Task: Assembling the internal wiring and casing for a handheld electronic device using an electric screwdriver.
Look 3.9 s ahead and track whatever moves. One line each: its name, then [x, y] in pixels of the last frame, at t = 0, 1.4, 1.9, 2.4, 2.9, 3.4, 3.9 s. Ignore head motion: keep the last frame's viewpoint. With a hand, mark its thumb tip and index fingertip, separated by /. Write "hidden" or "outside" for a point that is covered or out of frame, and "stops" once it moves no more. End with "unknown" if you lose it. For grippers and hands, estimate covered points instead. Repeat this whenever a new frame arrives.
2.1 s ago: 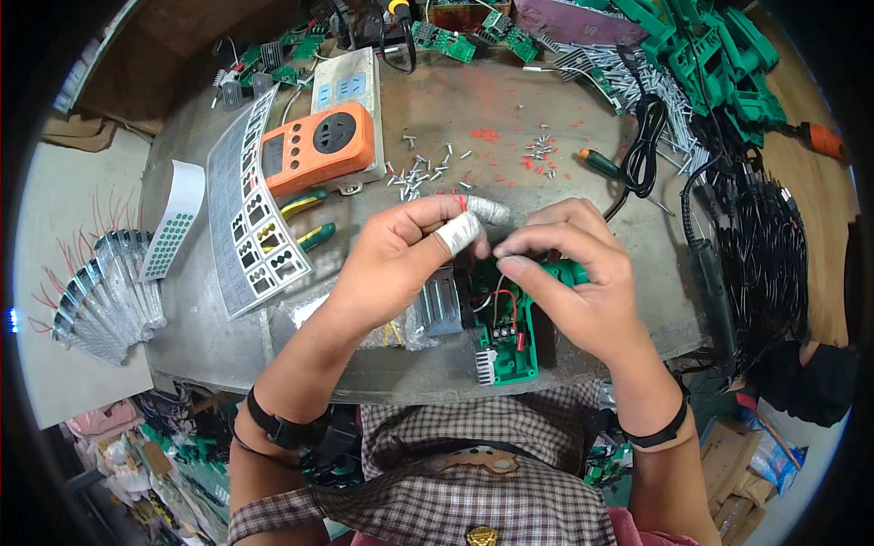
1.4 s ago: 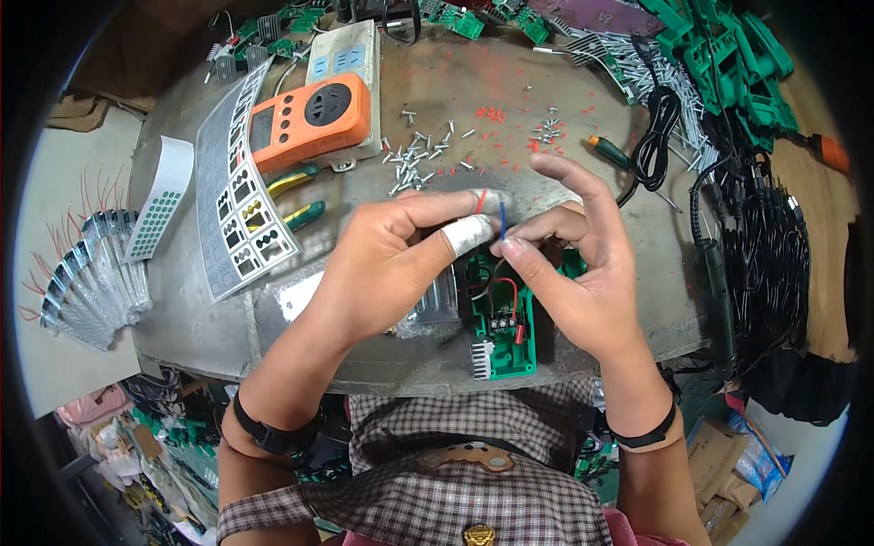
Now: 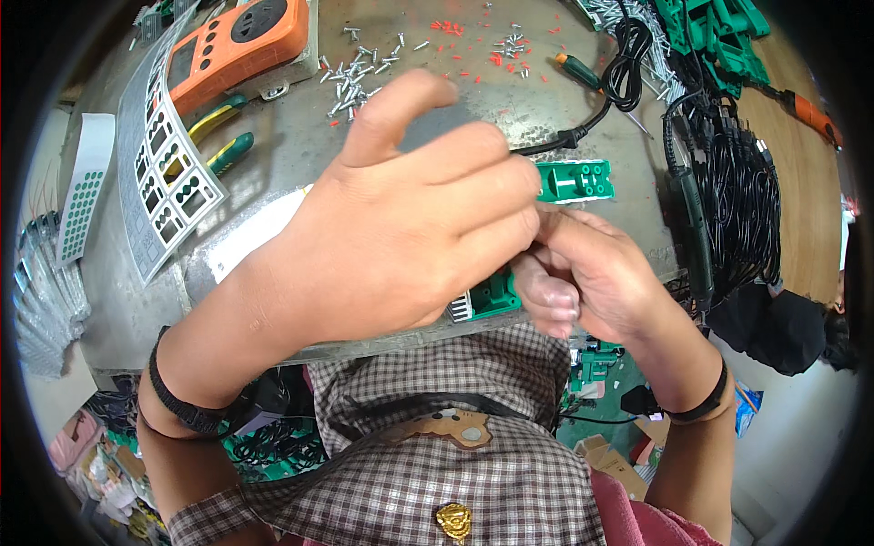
black bundled power cord: [625, 71] [610, 106] [585, 100] [556, 97] [545, 96] [559, 91] [564, 89]
dark electric screwdriver: [694, 239] [690, 210] [710, 277] [662, 270] [591, 297] [583, 303] [583, 308]
left hand: [450, 230]/[500, 213] [448, 208]/[520, 175] [453, 202]/[496, 176] [469, 206]/[474, 190] [486, 217]/[483, 196] [479, 216]/[499, 195] [466, 218]/[501, 189]
right hand: [537, 213]/[508, 248] [679, 229]/[705, 202] [803, 265]/[781, 173] unknown

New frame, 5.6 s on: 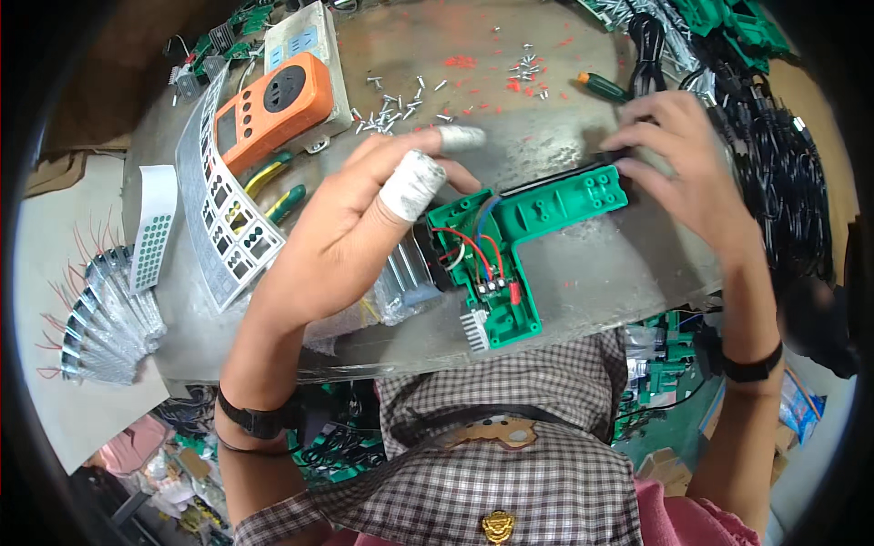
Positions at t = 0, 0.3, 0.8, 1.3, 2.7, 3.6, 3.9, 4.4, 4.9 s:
green device body with wrapped heating plate: [451, 257] [443, 261] [442, 271] [439, 268] [429, 259] [423, 264] [419, 256] [474, 300] [486, 314]
black bundled power cord: [646, 61] [664, 117] [664, 117] [664, 117] [664, 117] [664, 117] [664, 117] [642, 98] [661, 117]
left hand: [421, 175]/[454, 137] [424, 190]/[467, 168] [434, 201]/[476, 162] [440, 282]/[450, 170] [426, 299]/[383, 210] [422, 294]/[386, 211] [423, 303]/[372, 208] [467, 262]/[497, 201] [471, 275]/[507, 249]
right hand: [650, 167]/[635, 134] [646, 220]/[615, 182] [523, 294]/[486, 279] [511, 277]/[510, 250] [472, 271]/[477, 251] [457, 241]/[462, 239] [603, 214]/[571, 153] [619, 211]/[612, 190] [757, 349]/[772, 228]

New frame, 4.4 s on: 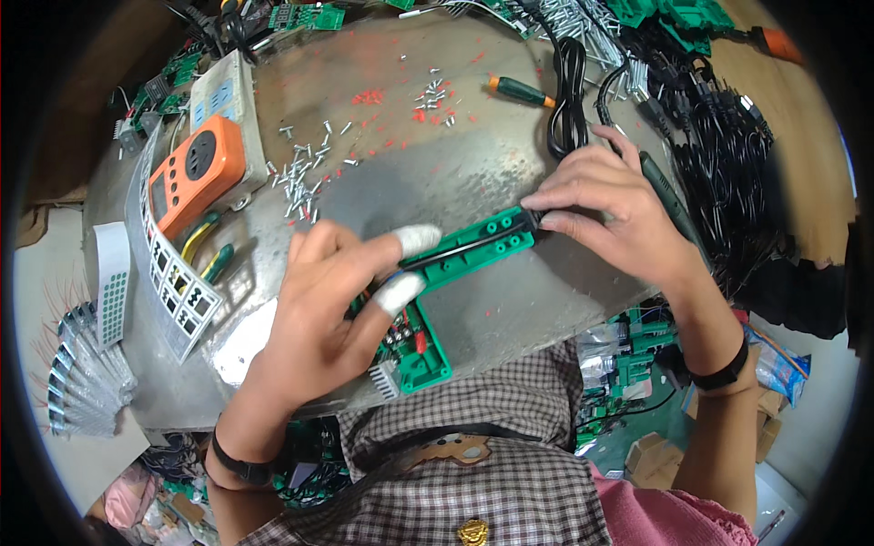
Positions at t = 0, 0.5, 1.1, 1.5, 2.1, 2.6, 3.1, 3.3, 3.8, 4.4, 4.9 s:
green device body with wrapped heating plate: [404, 334] [426, 346] [420, 333] [426, 303] [418, 332] [400, 351] [331, 346] [328, 344] [309, 326] stops
black bundled power cord: [568, 106] [591, 122] [591, 122] [591, 122] [591, 122] [575, 118] [582, 112] stops
green plastic casing cover: hidden hidden hidden outside [798, 107] [597, 289] [405, 327] [406, 328] [431, 293] [401, 307] [401, 307]
left hand: [394, 298]/[415, 237] [402, 309]/[433, 281] [391, 305]/[424, 276] [402, 315]/[419, 287] [402, 304]/[434, 274] [408, 305]/[442, 269] [399, 399]/[411, 310] [394, 385]/[412, 299] [404, 408]/[434, 324] [391, 266]/[359, 171] [320, 215]/[344, 192]
right hand: [550, 227]/[539, 207] [687, 375]/[700, 244] [787, 226]/[773, 167] outside [750, 110]/[733, 102] [546, 274]/[534, 216] [509, 273]/[448, 225] [499, 280]/[444, 232] [483, 198]/[495, 193] [439, 154]/[435, 136] [411, 241]/[403, 223]

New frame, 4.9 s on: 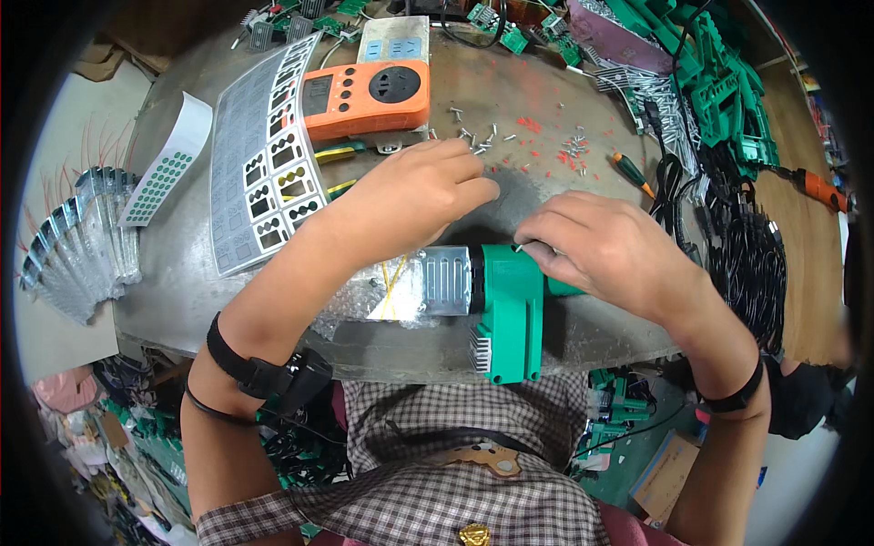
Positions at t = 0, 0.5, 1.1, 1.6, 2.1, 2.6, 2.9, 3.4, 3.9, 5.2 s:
green device body with wrapped heating plate: [451, 281] [451, 281] [451, 281] [451, 281] [451, 281] [451, 281] [451, 281] [451, 281] [451, 281] [493, 341]
green plastic casing cover: [516, 298] [516, 298] [516, 298] [516, 298] [516, 298] [516, 298] [516, 298] [516, 298] [516, 298] [535, 332]
long silver screws: hidden hidden hidden hidden hidden hidden hidden [692, 285] [611, 264] hidden
left hand: [455, 200]/[488, 191] [447, 221]/[466, 195] [492, 380]/[522, 367] [403, 203]/[424, 158] [472, 185]/[489, 176] [583, 281]/[610, 274] [564, 258]/[610, 261] [593, 272]/[643, 252] [602, 267]/[627, 239] [558, 280]/[586, 228]
right hand: [545, 251]/[546, 235] [523, 146]/[519, 128] [533, 384]/[542, 366] [497, 130]/[497, 112] [606, 298]/[607, 278] [703, 232]/[701, 220] [683, 205]/[688, 197] [713, 267]/[693, 269] [632, 287]/[612, 281] [683, 307]/[717, 275]

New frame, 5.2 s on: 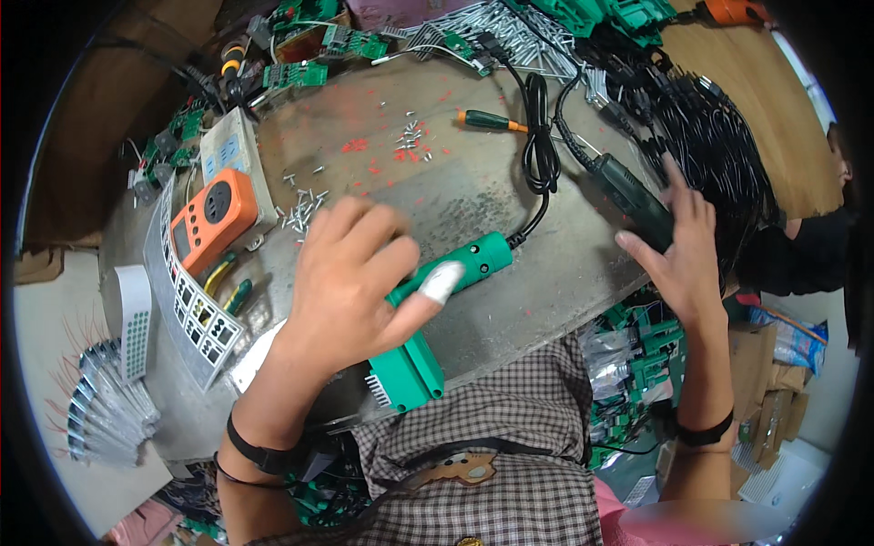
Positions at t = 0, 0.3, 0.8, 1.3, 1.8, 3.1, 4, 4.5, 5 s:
green device body with wrapped heating plate: [376, 375] [316, 317] [366, 303] [363, 308] [348, 272] [356, 295] [321, 356] [396, 341] [383, 359]
dark electric screwdriver: [634, 202] [720, 194] [578, 188] [533, 163] [720, 308] [461, 504] [218, 334] [591, 170] [575, 199]
green plastic casing cover: [404, 355] [427, 362] [459, 367] [457, 371] [463, 333] [449, 299] [428, 332] [429, 320] [430, 319]
left hand: [430, 284]/[423, 221] [476, 289]/[475, 205] [514, 275]/[496, 188] [507, 267]/[481, 185] [511, 259]/[485, 165] [453, 366]/[488, 298] [454, 313]/[388, 250] [411, 374]/[373, 298] [395, 380]/[369, 304]
right hand: [631, 225]/[654, 169] [685, 180]/[661, 140] [703, 313]/[636, 225] [677, 114]/[602, 111] unknown

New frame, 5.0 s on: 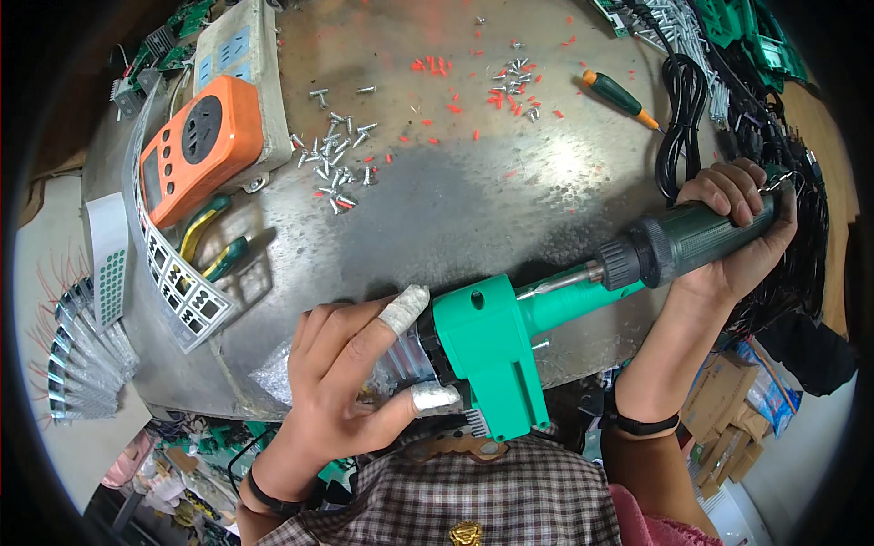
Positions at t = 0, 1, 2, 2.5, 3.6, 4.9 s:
green device body with wrapped heating plate: [412, 358] [403, 346] [410, 358] [412, 358] [336, 414] [336, 414]
dark electric screwdriver: [683, 239] [673, 228] [677, 291] [681, 283] hidden hidden
green plastic casing cover: [492, 341] [479, 352] [488, 350] [480, 368] [379, 426] [379, 426]
sheet of panel stickers: [167, 246] [167, 246] [167, 246] [167, 246] [160, 229] [144, 327]
left hand: [425, 388]/[410, 298] [422, 374]/[422, 266] [422, 377]/[405, 307] [442, 367]/[415, 300] [152, 304]/[133, 284] unknown
right hand: [792, 196]/[765, 182] [779, 169]/[745, 161] [793, 266]/[765, 259] [788, 278]/[761, 260] [171, 243]/[208, 217] [102, 314]/[134, 254]

